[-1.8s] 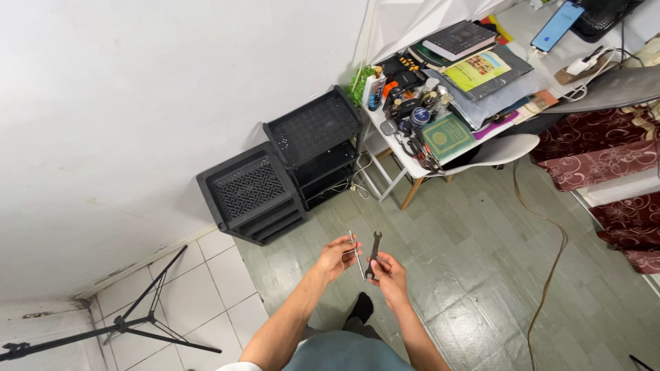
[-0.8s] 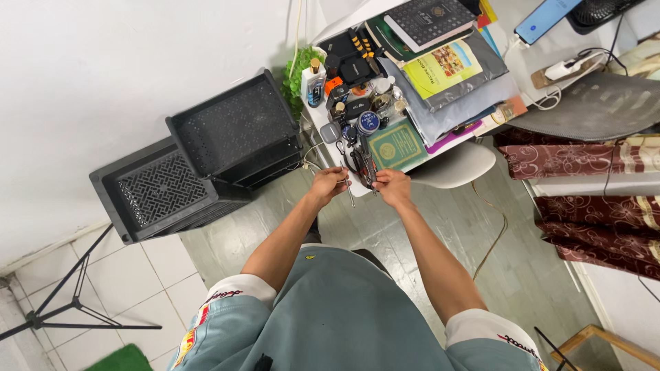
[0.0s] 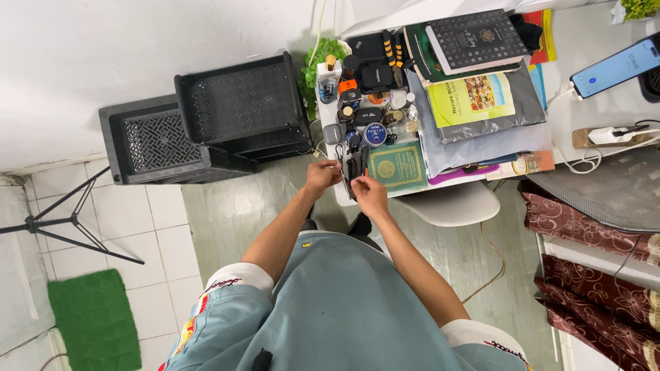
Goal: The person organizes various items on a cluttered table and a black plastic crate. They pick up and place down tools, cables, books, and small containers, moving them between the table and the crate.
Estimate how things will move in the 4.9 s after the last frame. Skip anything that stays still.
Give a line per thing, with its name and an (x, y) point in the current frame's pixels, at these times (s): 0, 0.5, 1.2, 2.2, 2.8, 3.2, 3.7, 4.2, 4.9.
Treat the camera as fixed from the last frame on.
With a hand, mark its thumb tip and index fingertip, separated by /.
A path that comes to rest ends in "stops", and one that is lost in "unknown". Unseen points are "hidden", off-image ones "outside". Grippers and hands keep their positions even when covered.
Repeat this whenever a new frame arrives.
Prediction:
left hand: (340, 165)/(341, 165) (348, 175)/(347, 169) (346, 177)/(345, 176) (290, 288)/(294, 284) (209, 328)/(217, 323) (197, 287)/(206, 286) (216, 244)/(219, 245) (234, 225)/(236, 225) (225, 196)/(224, 194)
right hand: (353, 183)/(355, 181) (352, 186)/(354, 184) (358, 182)/(362, 178) (309, 271)/(302, 263) (235, 305)/(233, 295) (227, 273)/(226, 265) (237, 242)/(237, 236) (248, 217)/(248, 211) (243, 167)/(247, 164)

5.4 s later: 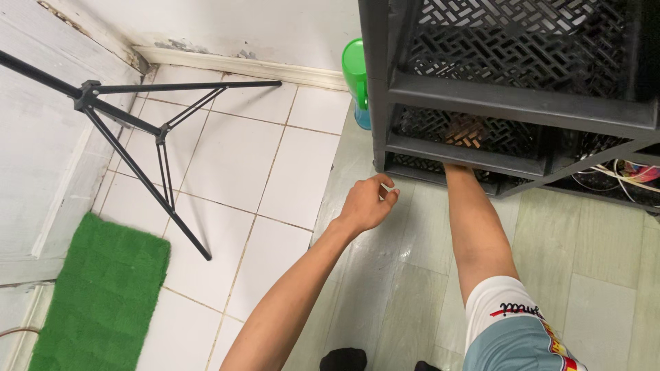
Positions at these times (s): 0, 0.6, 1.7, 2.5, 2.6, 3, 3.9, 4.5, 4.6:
small black rectangular box: hidden hidden (346, 215) (362, 199) (368, 220) (405, 277) hidden hidden hidden
red and clear pen-like tool: hidden hidden hidden hidden (415, 182) (474, 250) hidden hidden hidden
left hand: (396, 192)/(390, 186) (406, 210)/(396, 197) (359, 197)/(368, 186) (365, 182)/(366, 181) (372, 205)/(372, 204) (403, 256)/(398, 248) unknown
right hand: (440, 135)/(452, 129) (438, 164)/(451, 150) (418, 159)/(421, 158) (415, 163)/(423, 158) (425, 202)/(425, 200) (475, 289)/(464, 289) unknown

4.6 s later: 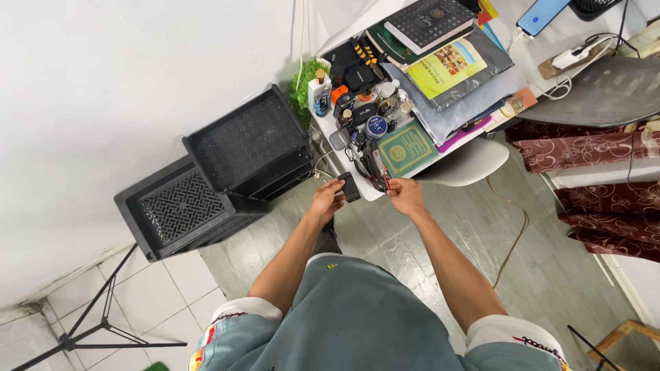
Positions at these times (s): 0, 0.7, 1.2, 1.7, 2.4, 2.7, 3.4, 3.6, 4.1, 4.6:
small black rectangular box: (349, 187) (351, 146) (360, 140) (356, 134) (363, 146) stops
red and clear pen-like tool: (383, 172) (371, 148) hidden hidden hidden hidden hidden hidden hidden hidden
left hand: (342, 182)/(341, 179) (346, 146)/(341, 143) (351, 141)/(348, 135) (350, 147)/(351, 142) (355, 167)/(347, 165) (353, 206)/(348, 208) (315, 324)/(312, 324) (307, 330)/(304, 329) (273, 309)/(270, 310) (259, 276)/(256, 273)
right hand: (389, 191)/(387, 182) (377, 163)/(380, 157) (366, 151)/(369, 147) (361, 147)/(368, 141) (376, 162)/(379, 155) (370, 190)/(367, 181) (329, 312)/(325, 298) (320, 316)/(317, 303) (289, 293)/(287, 283) (264, 262)/(261, 252)

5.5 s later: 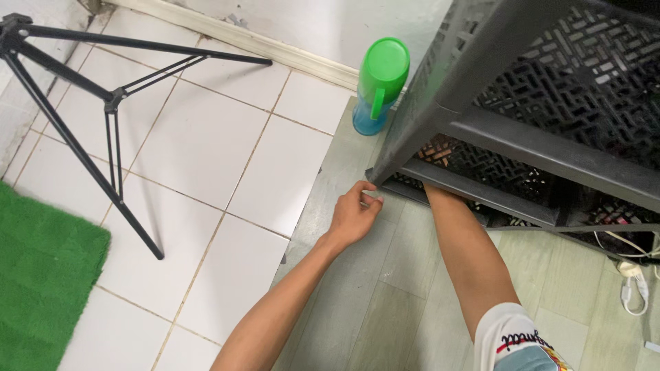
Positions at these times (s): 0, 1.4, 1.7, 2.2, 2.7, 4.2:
left hand: (381, 198)/(375, 189) outside unknown
right hand: (419, 133)/(425, 127) outside unknown

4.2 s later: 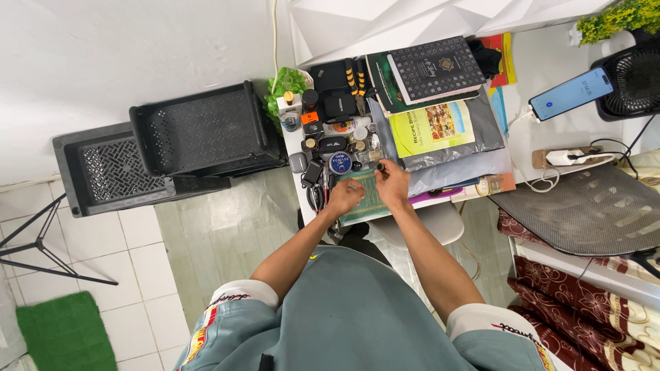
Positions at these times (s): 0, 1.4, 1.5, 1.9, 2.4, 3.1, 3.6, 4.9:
white charger with cable: hidden hidden hidden hidden hidden hidden (288, 183) (264, 218)
left hand: (363, 189)/(359, 188) (374, 198)/(368, 195) (369, 208)/(363, 205) (304, 257)/(300, 255) (245, 291)/(243, 288) (256, 236)/(254, 233) (271, 212)/(267, 208) (262, 206)/(271, 208)
right hand: (378, 171)/(380, 162) (392, 191)/(393, 181) (388, 199)/(387, 188) (329, 239)/(325, 226) (277, 277)/(276, 266) (274, 228)/(275, 221) (286, 195)/(286, 189) (279, 219)/(273, 216)

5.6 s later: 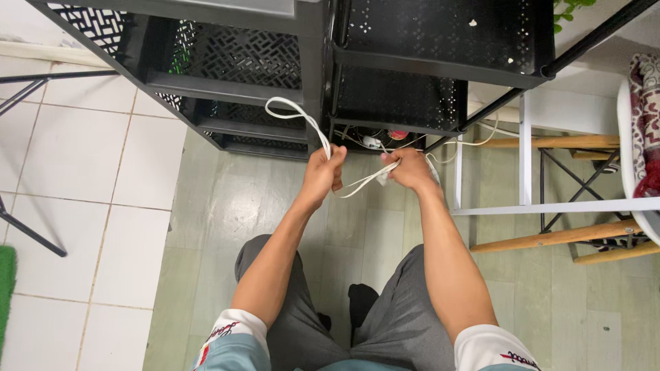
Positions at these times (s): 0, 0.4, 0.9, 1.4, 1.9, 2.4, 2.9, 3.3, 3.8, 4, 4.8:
white charger with cable: (345, 160) (354, 170) (406, 158) hidden hidden hidden hidden hidden hidden hidden outside
left hand: (340, 144)/(339, 161) (345, 161)/(339, 177) (383, 125)/(361, 160) unknown
right hand: (382, 162)/(387, 168) (375, 149)/(375, 159) (494, 150)/(476, 126) unknown

